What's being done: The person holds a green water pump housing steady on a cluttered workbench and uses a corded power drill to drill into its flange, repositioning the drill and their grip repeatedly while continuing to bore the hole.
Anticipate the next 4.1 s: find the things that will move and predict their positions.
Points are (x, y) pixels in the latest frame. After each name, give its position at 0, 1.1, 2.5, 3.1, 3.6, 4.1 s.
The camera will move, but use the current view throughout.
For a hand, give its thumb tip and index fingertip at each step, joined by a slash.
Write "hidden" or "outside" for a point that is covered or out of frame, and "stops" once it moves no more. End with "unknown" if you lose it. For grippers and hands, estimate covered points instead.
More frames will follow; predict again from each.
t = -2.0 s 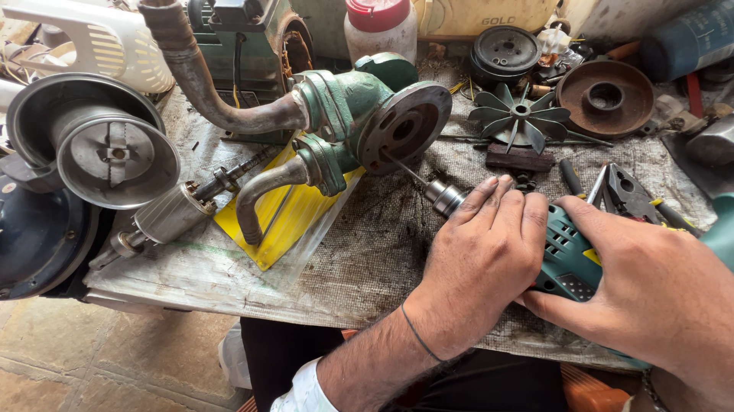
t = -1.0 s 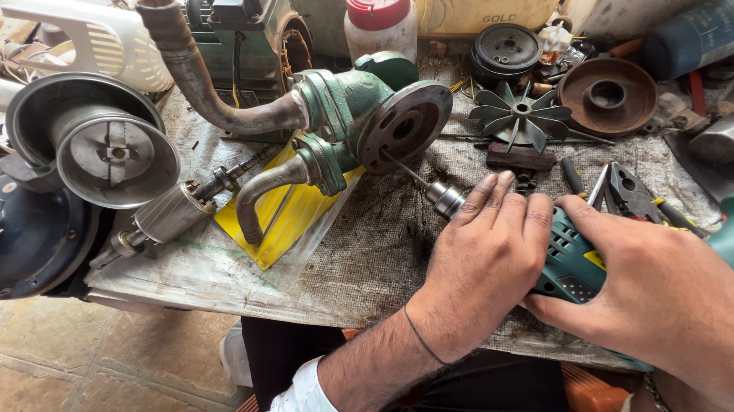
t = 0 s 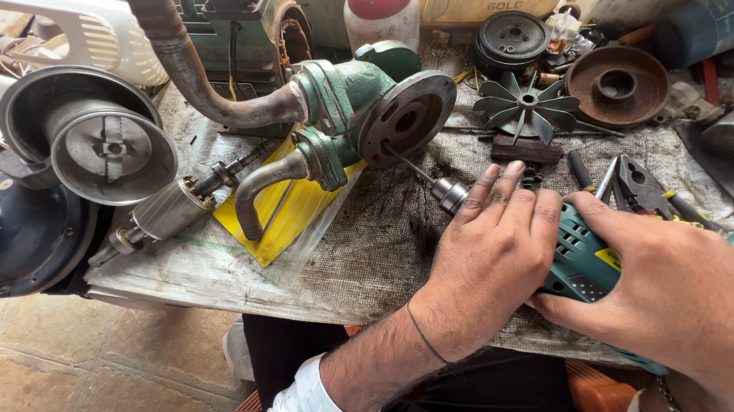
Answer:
teal corded power drill: (570, 252) (569, 252) (563, 248) (560, 245) stops
left hand: (530, 231)/(543, 190) (528, 229)/(537, 194) (523, 245)/(538, 193) (522, 237)/(537, 186) (516, 234)/(540, 181) (511, 237)/(538, 180)
right hand: (540, 303)/(582, 202) (539, 301)/(581, 197) (531, 298)/(576, 197) (528, 293)/(572, 193) (524, 292)/(571, 194) (522, 288)/(574, 189)

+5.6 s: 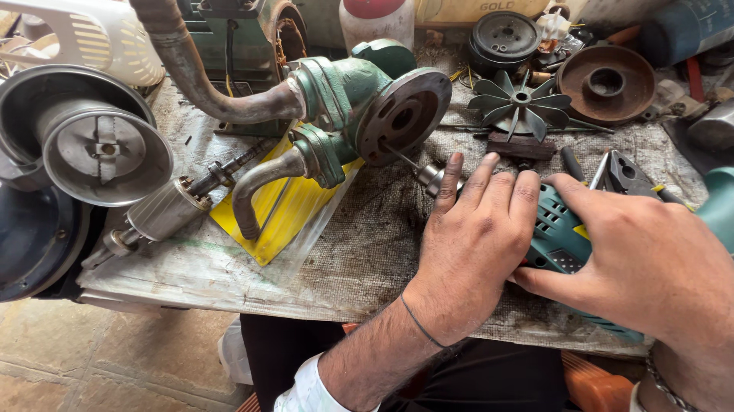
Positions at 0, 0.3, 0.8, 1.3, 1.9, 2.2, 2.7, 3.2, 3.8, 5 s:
teal corded power drill: (550, 230) (553, 229) (554, 238) (558, 242) (597, 265) (638, 267) (631, 247) (595, 257) (579, 256) (556, 241)
left hand: (505, 232)/(525, 172) (506, 229)/(528, 169) (514, 231)/(532, 176) (520, 228)/(537, 184) (551, 245)/(571, 196) (575, 260)/(605, 197) (532, 306)/(494, 284) (525, 341)/(517, 345) (518, 335)/(511, 342) (553, 316)/(542, 174)
right hand: (524, 275)/(566, 177) (527, 272)/(570, 176) (524, 281)/(569, 186) (530, 286)/(566, 198) (553, 310)/(580, 217) (594, 322)/(608, 218) (595, 301)/(610, 214) (567, 311)/(582, 223) (551, 303)/(587, 208) (530, 269)/(544, 212)

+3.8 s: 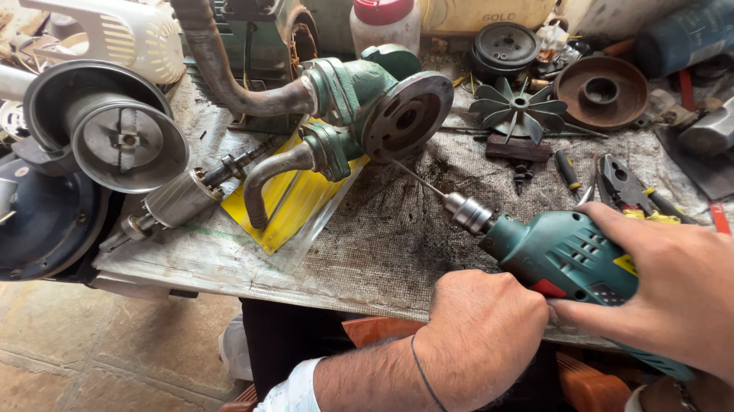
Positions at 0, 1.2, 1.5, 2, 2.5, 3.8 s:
teal corded power drill: (575, 259) (552, 243) (551, 246) (552, 247) (525, 235) (525, 241)
green water pump housing with two bent pipes: (356, 102) (356, 102) (356, 102) (356, 102) (356, 102) (302, 94)
left hand: (514, 334)/(506, 341) (548, 316)/(539, 176) (557, 322)/(541, 178) (547, 316)/(543, 177) (352, 195)/(285, 130) (324, 178)/(294, 139)
right hand: (547, 304)/(583, 213) (527, 270)/(542, 216) (525, 277)/(554, 237) (525, 278)/(557, 243) (505, 281)/(551, 193) (500, 288)/(545, 196)

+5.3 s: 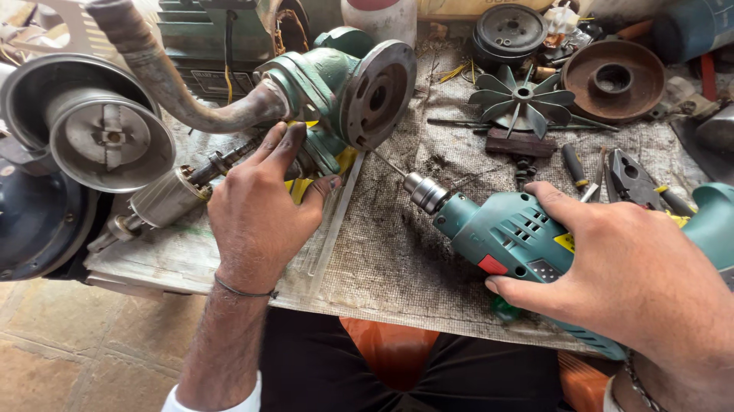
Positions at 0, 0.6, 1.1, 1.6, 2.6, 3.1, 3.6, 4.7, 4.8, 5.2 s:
teal corded power drill: (522, 237) (532, 238) (532, 234) (529, 235) (550, 253) (545, 248) (553, 255) (541, 242) (538, 241) (534, 238)
left hand: (330, 185)/(299, 126) (508, 330)/(529, 186) (525, 308)/(515, 178) (524, 304)/(511, 175) (558, 335)/(528, 195) (536, 316)/(528, 191) (563, 339)/(530, 198) (519, 308)/(518, 190) (514, 304)/(515, 189) (533, 305)/(511, 181)
right hand: (497, 285)/(548, 188) (503, 287)/(534, 199) (506, 283)/(530, 184) (508, 283)/(533, 184) (519, 300)/(549, 201) (516, 293)/(544, 193) (520, 298)/(548, 204) (514, 288)/(544, 192) (510, 286)/(544, 190) (509, 284)/(540, 181)

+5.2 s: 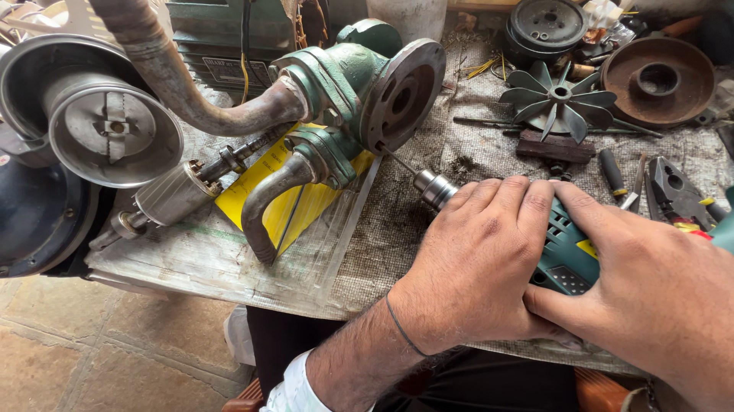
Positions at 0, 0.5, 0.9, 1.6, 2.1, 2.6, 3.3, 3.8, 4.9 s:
left hand: (557, 317)/(540, 187) (564, 323)/(548, 187) (558, 314)/(546, 187) (558, 319)/(560, 179) (551, 310)/(562, 177) (541, 306)/(567, 178) (535, 303)/(565, 174) (527, 302)/(569, 174) (523, 302)/(571, 176)
right hand: (528, 291)/(564, 185) (530, 287)/(559, 190) (532, 288)/(560, 193) (536, 289)/(574, 187) (533, 294)/(572, 188) (528, 290)/(579, 186) (522, 286)/(571, 191) stops

